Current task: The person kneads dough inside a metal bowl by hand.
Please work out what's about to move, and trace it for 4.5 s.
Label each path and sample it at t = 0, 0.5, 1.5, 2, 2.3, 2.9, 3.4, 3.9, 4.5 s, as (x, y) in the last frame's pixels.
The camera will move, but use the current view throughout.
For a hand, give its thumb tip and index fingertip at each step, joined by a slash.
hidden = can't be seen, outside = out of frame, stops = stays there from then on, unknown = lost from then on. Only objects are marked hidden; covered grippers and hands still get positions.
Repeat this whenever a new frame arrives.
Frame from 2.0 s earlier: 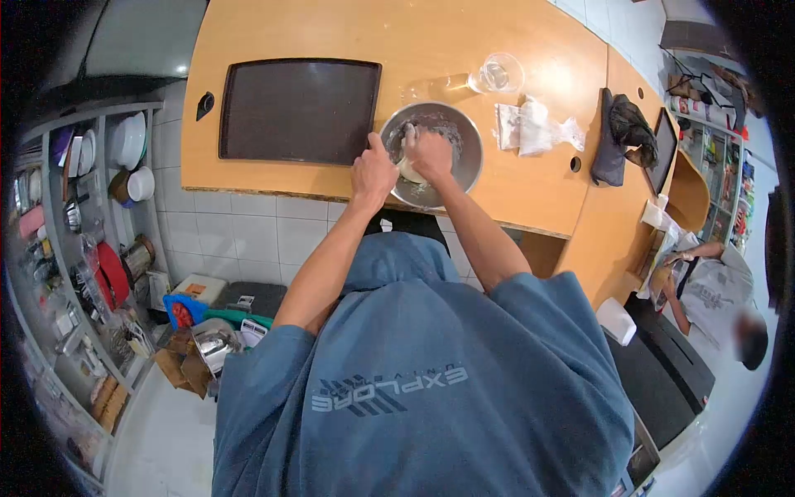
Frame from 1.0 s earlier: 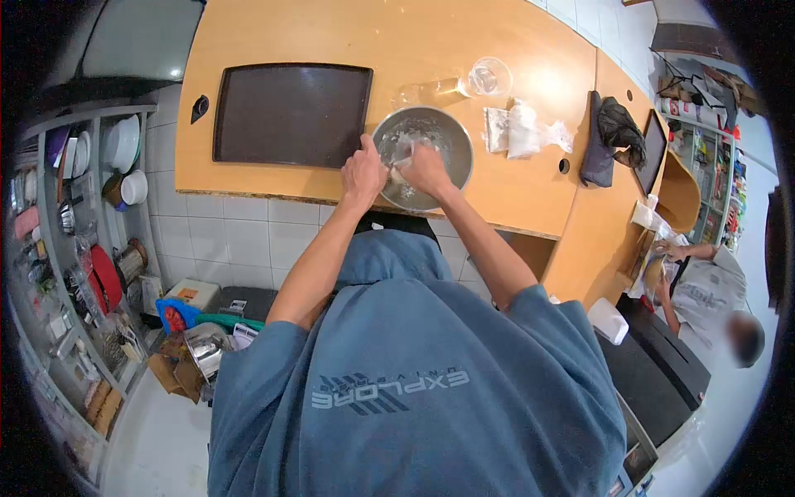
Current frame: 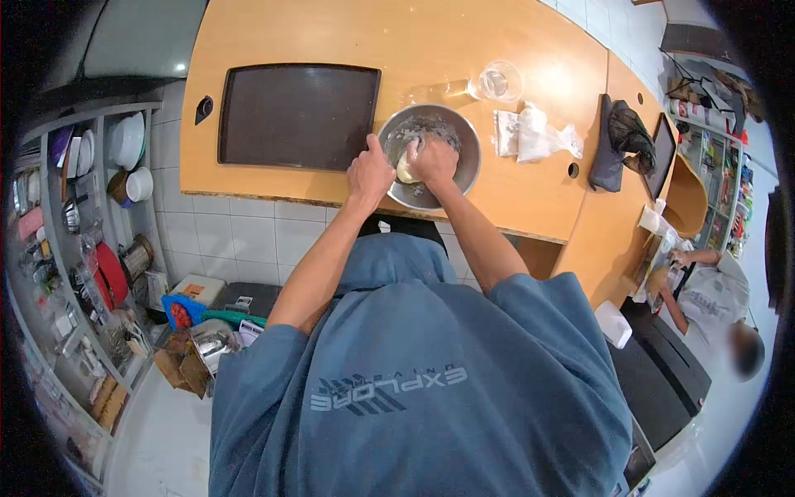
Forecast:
right hand: (411, 142)/(423, 142) (401, 144)/(407, 143) (408, 129)/(415, 132) (402, 163)/(413, 158) (406, 160)/(413, 159) (407, 138)/(415, 143) (415, 140)/(421, 142) (406, 150)/(412, 158) (416, 127)/(420, 140)

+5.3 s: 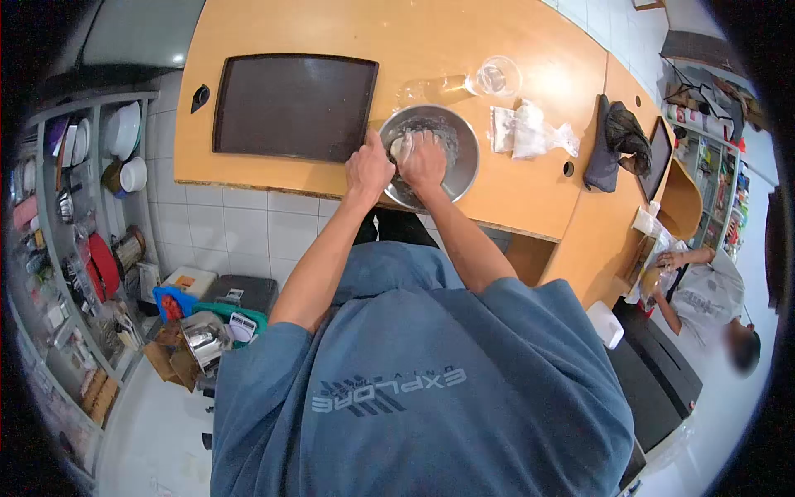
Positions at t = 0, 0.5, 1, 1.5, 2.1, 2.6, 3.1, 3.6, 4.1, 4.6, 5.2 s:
pale dough ball: (401, 150) (412, 158) (401, 157) (396, 150) (415, 158) (403, 148) (400, 148) (420, 157) (419, 164) (412, 159) (424, 156)
metal mixing bowl: (427, 157) (428, 155) (423, 148) (423, 144) stops
right hand: (404, 139)/(414, 138) (405, 129)/(423, 139) (400, 161)/(410, 143) (389, 144)/(400, 133) (401, 142)/(418, 130) (398, 142)/(406, 131) (396, 124)/(405, 129) (409, 121)/(422, 134) (411, 143)/(421, 140) (404, 134)/(408, 125) (414, 120)/(419, 119)

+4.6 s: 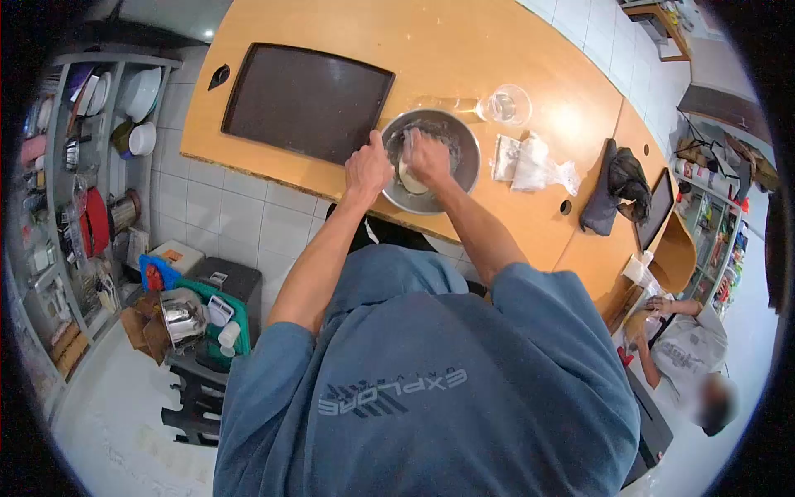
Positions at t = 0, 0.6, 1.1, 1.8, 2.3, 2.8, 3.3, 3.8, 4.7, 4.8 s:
right hand: (408, 147)/(414, 140) (420, 136)/(425, 136) (410, 181)/(413, 156) (408, 159)/(412, 144) (398, 166)/(413, 157) (400, 146)/(409, 143) (414, 159)/(420, 150) (417, 165)/(414, 150) (409, 157)/(421, 157) (409, 148)/(418, 149)

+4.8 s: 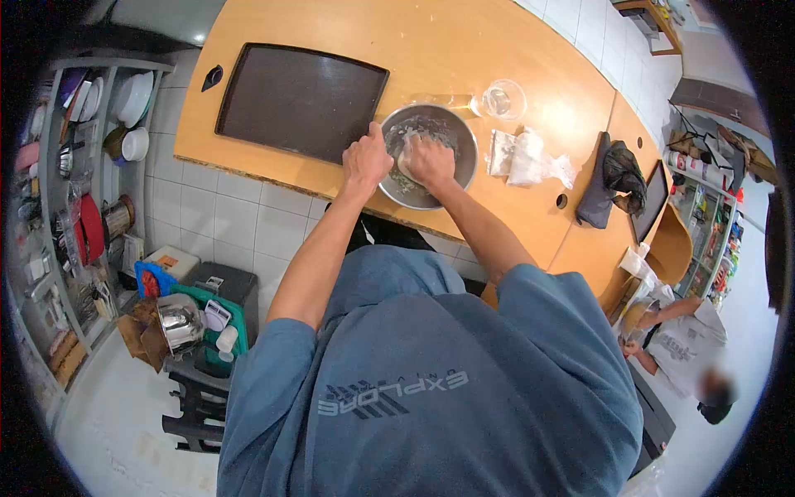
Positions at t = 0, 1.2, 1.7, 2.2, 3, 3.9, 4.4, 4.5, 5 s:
right hand: (405, 145)/(413, 146) (396, 153)/(408, 154) (401, 147)/(417, 139) (395, 146)/(409, 147) (402, 134)/(412, 136) (398, 143)/(414, 139) (396, 134)/(412, 135) (398, 141)/(417, 137) (402, 167)/(418, 147)

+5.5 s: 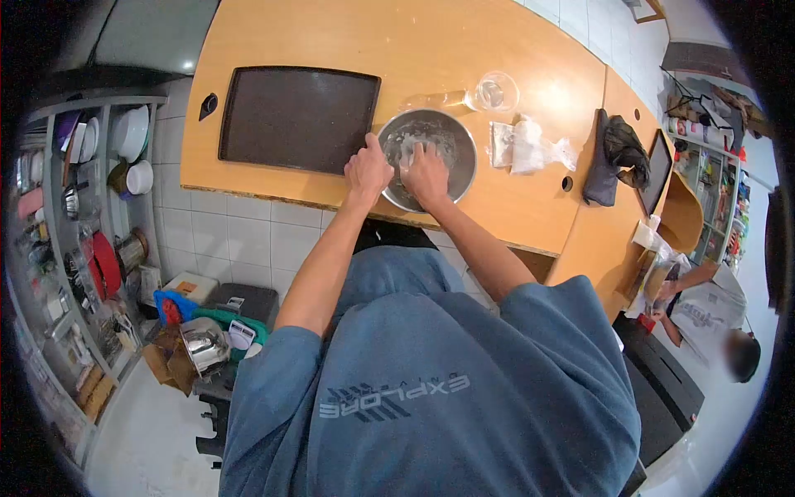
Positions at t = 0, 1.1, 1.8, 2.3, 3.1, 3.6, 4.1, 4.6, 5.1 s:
right hand: (402, 159)/(418, 150) (401, 161)/(413, 149) (403, 134)/(414, 132) (409, 161)/(422, 153) (405, 148)/(417, 140) (403, 164)/(418, 155) (406, 146)/(414, 148) (404, 153)/(421, 144) (397, 172)/(414, 161)

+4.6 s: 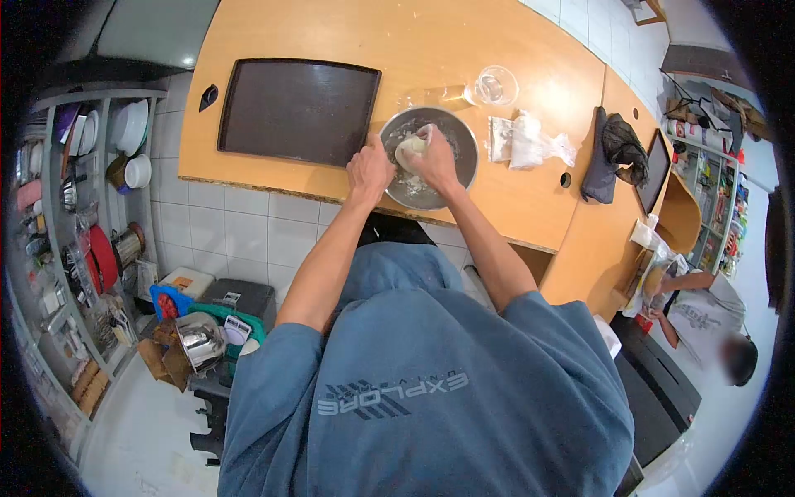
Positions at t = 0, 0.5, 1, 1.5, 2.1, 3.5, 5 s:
right hand: (403, 145)/(419, 136) (396, 164)/(413, 154) (400, 139)/(414, 149) (398, 161)/(418, 143) (403, 140)/(414, 137) (409, 137)/(420, 142) (406, 147)/(424, 140)

